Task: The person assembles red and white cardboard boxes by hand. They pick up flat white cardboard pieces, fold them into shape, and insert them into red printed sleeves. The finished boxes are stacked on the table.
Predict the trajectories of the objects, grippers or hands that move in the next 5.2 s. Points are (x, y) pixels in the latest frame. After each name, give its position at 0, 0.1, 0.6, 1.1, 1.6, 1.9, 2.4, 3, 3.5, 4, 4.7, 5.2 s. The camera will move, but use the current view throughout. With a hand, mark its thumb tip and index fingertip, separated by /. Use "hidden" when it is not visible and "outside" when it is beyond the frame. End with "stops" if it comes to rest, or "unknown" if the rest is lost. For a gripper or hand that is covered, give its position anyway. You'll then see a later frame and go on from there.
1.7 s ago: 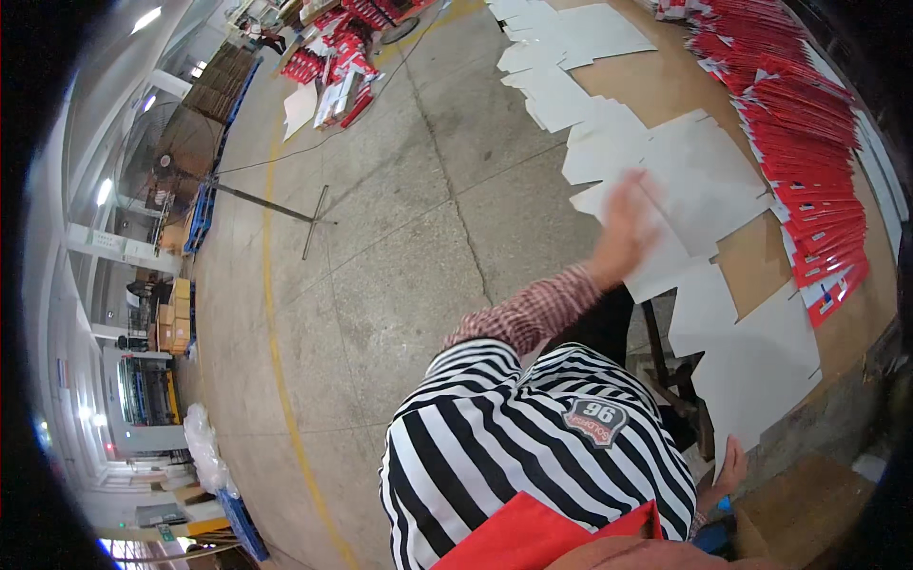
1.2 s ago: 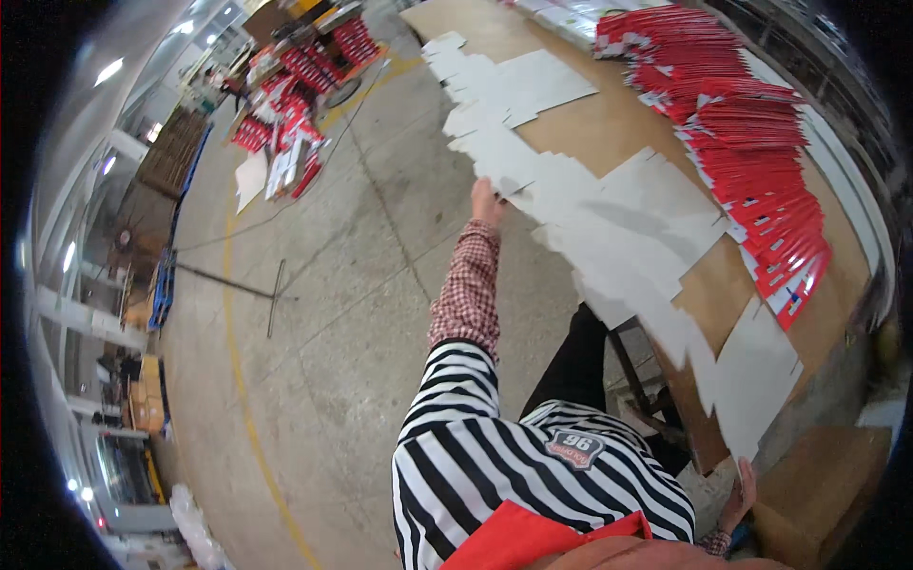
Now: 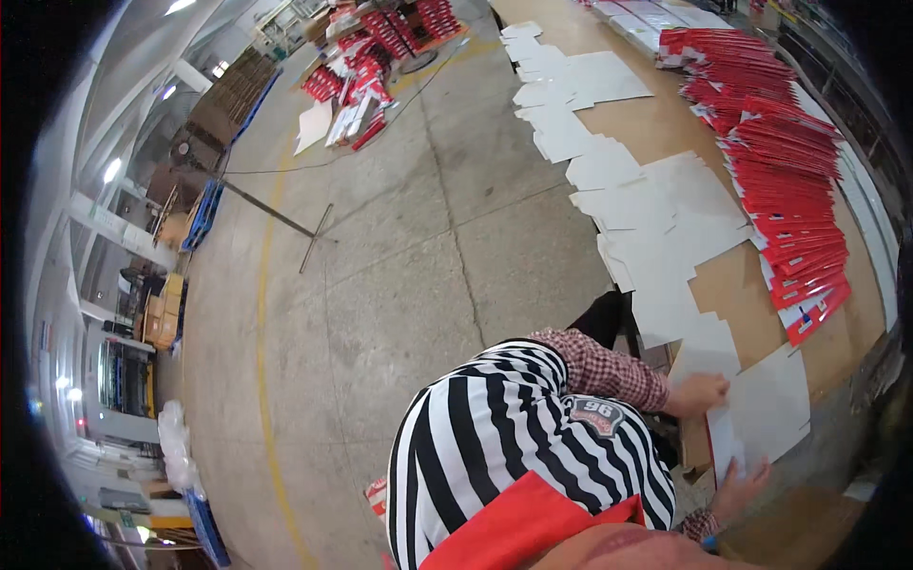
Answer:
red and white cardboard box blank: (728, 378) (730, 383) (733, 402) (722, 439) (746, 395) (744, 392) (738, 410) (743, 403) (745, 410) (752, 411) (819, 333) (808, 282)
red and white cardboard box blank: (673, 211) (673, 211) (673, 211) (673, 211) (673, 211) (673, 211) (673, 211) (673, 211) (673, 211) (673, 211) (658, 205) (701, 193)
left hand: (703, 418)/(715, 406) (687, 437)/(717, 421) (677, 428)/(705, 413) (654, 471)/(708, 471) (695, 368)/(698, 351) (676, 346)/(682, 337) (658, 327)/(650, 282) (672, 409)/(718, 372) (675, 401)/(716, 361) (709, 382)/(732, 360) (625, 285)/(636, 251) (674, 249)/(693, 243)
right hand: (739, 457)/(762, 455) (724, 447)/(747, 431) (699, 452)/(719, 436) (730, 451)/(749, 442) (707, 428)/(740, 410) (699, 400)/(720, 378) (674, 407)/(683, 381) (665, 422)/(687, 389) (674, 422)/(710, 394) (716, 502)/(720, 484) (818, 352)/(832, 344) (772, 320)/(801, 289)

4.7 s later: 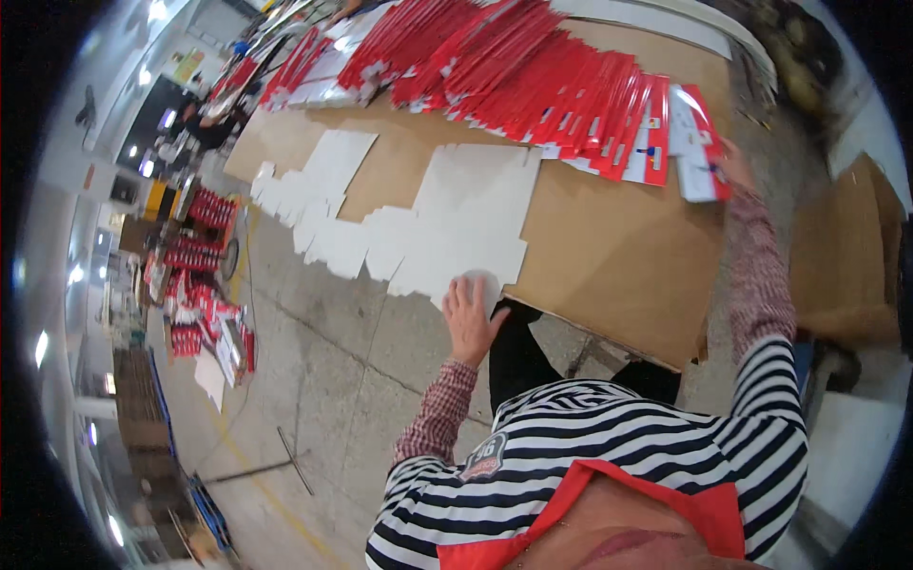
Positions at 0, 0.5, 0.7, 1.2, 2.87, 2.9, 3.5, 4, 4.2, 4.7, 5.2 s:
red and white cardboard box blank: (695, 142) (636, 142) (636, 142) (636, 142) (636, 142) (636, 142) (636, 142) hidden hidden hidden hidden
red and white cardboard box blank: (459, 225) (461, 203) (560, 284) (654, 276) (684, 289) (690, 312) (652, 280) (653, 295) (659, 296) (658, 302) (669, 296)
left hand: (501, 308)/(480, 277) (489, 271)/(497, 249) (627, 373)/(631, 351) (650, 323)/(649, 313) (595, 320)/(593, 307) (593, 318)/(588, 307) (575, 313)/(580, 292) (522, 311)/(473, 294) (495, 313)/(466, 310) (528, 312)/(525, 304) (614, 358)/(620, 283)
right hand: (710, 157)/(714, 135) (632, 221)/(632, 166) (650, 341)/(641, 325) (744, 350)/(745, 327) (686, 319)/(697, 274) (692, 317)/(711, 271) (602, 309)/(594, 278) (608, 356)/(599, 323) (605, 358)/(598, 326) (606, 355)/(599, 325) (641, 350)/(635, 305)

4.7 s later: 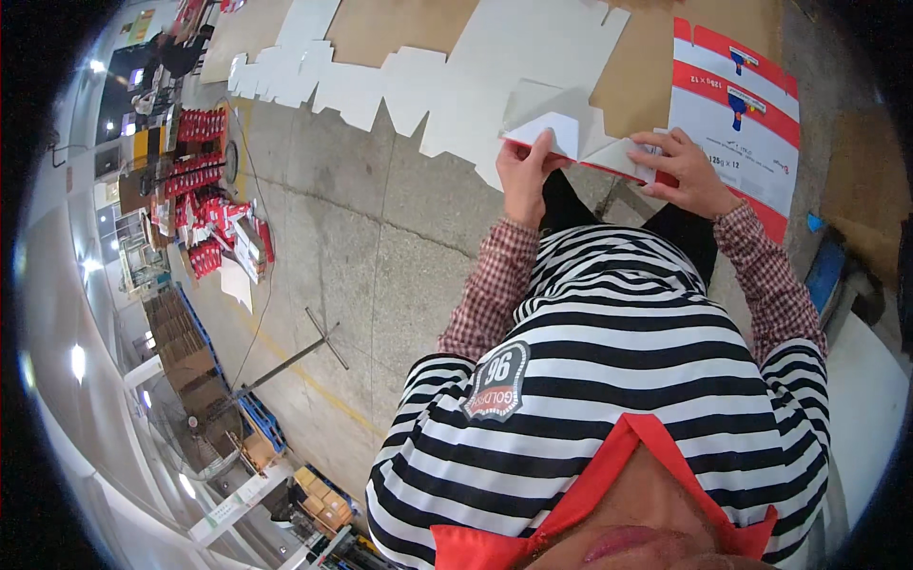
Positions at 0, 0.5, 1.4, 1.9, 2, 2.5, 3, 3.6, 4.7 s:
red and white cardboard box blank: (713, 131) (727, 127) (738, 128) (727, 113) (735, 45) outside stops
red and white cardboard box blank: (492, 78) (492, 78) (492, 78) (492, 78) (492, 78) (478, 97) (616, 119) (678, 131) (697, 137)
left hand: (548, 139)/(544, 131) (657, 197)/(660, 108) (665, 148)/(675, 109) (487, 136)/(440, 113) (446, 162)/(406, 162) (452, 149)/(441, 138) (475, 178)/(464, 162) (637, 181)/(652, 166) (615, 155)/(614, 102)
right hand: (646, 193)/(635, 157) (684, 193)/(678, 138) (790, 224)/(789, 206) (804, 166)/(805, 131) (799, 95)/(801, 65) (632, 91)/(625, 19) (667, 225)/(659, 204) (740, 253)/(754, 226) (692, 209)/(699, 166)

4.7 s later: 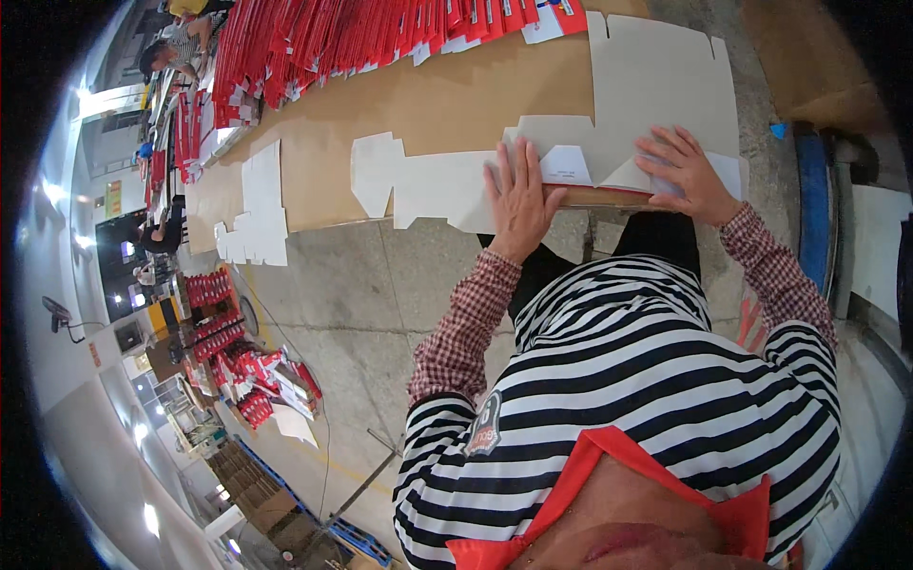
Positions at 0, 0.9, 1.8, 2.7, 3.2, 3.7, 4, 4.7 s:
red and white cardboard box blank: (621, 135) (603, 107) (585, 123) (597, 125) (606, 116) (663, 93) (641, 80) outside
left hand: (565, 191)/(539, 146) (596, 237)/(593, 180) (509, 231)/(512, 196) (569, 230)/(527, 151) (564, 174)/(543, 132) (626, 166)/(615, 122) (557, 165)/(523, 128) (457, 171)/(432, 156)
right hand: (652, 202)/(640, 159) (635, 170)/(604, 123) (545, 207)/(524, 182) (611, 203)/(575, 156) (629, 191)/(617, 149) (685, 158)/(693, 135) (721, 163)/(724, 127) outside

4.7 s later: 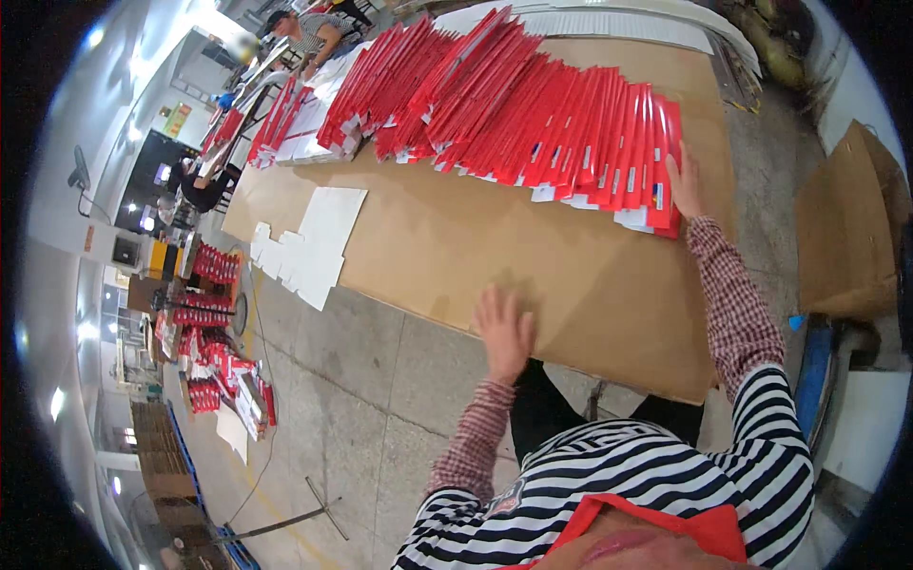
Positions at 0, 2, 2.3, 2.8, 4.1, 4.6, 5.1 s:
red and white cardboard box blank: (665, 164) (634, 135) (634, 135) (634, 135) hidden hidden hidden
red and white cardboard box blank: hidden hidden hidden (444, 298) (667, 299) (685, 304) (691, 305)
stack of flat white cardboard blanks: (314, 245) (329, 245) (376, 254) (431, 304) (439, 298) stops
left hand: (532, 313)/(515, 290) (329, 292)/(324, 289) (392, 309)/(378, 303) (454, 364)/(455, 351) (653, 370)/(667, 347) (660, 374)/(679, 341) (670, 394)/(684, 347)
right hand: (666, 156)/(683, 138) (460, 294)/(452, 264) (461, 289)/(446, 253) (494, 348)/(487, 340) (748, 370)/(747, 353) (699, 364)/(698, 335) (699, 370)/(701, 342)

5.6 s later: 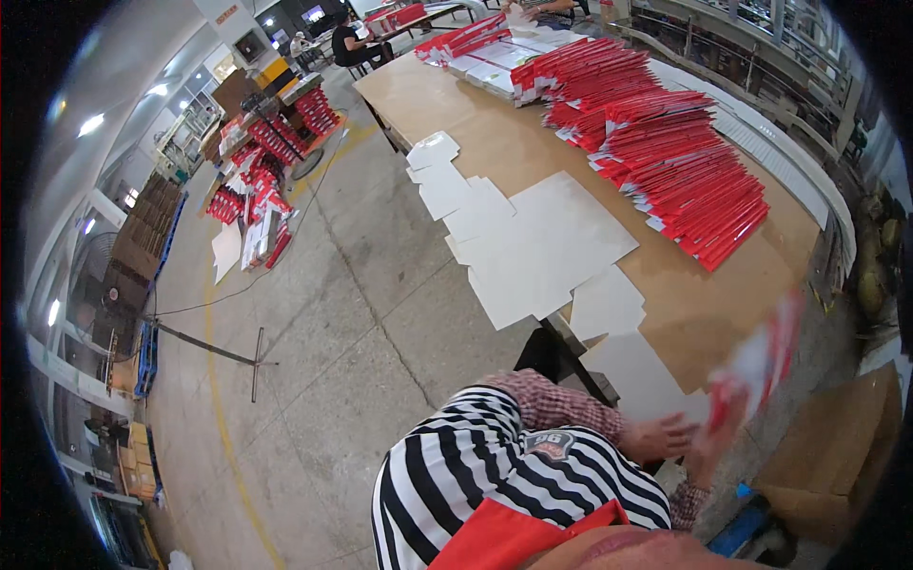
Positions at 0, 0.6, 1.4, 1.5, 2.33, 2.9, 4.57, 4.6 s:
red and white cardboard box blank: (720, 385) (706, 360) (705, 388) (707, 388) (708, 392) (705, 393) (716, 238) (716, 238)
red and white cardboard box blank: (531, 242) (531, 242) (531, 242) (531, 242) (531, 242) (531, 242) (604, 297) (605, 301)
left hand: (632, 473)/(692, 448) (638, 348)/(637, 336) (575, 352)/(557, 336) (582, 352)/(574, 349) (636, 419)/(667, 363) (663, 367)/(681, 344) (617, 384)/(620, 377) (622, 392)/(626, 384)
right hand: (709, 419)/(736, 392) (673, 417)/(695, 393) (635, 421)/(640, 394) (634, 419)/(640, 393) (644, 427)/(675, 388) (719, 463)/(731, 456) (634, 396)/(629, 368) (634, 402)/(629, 376)

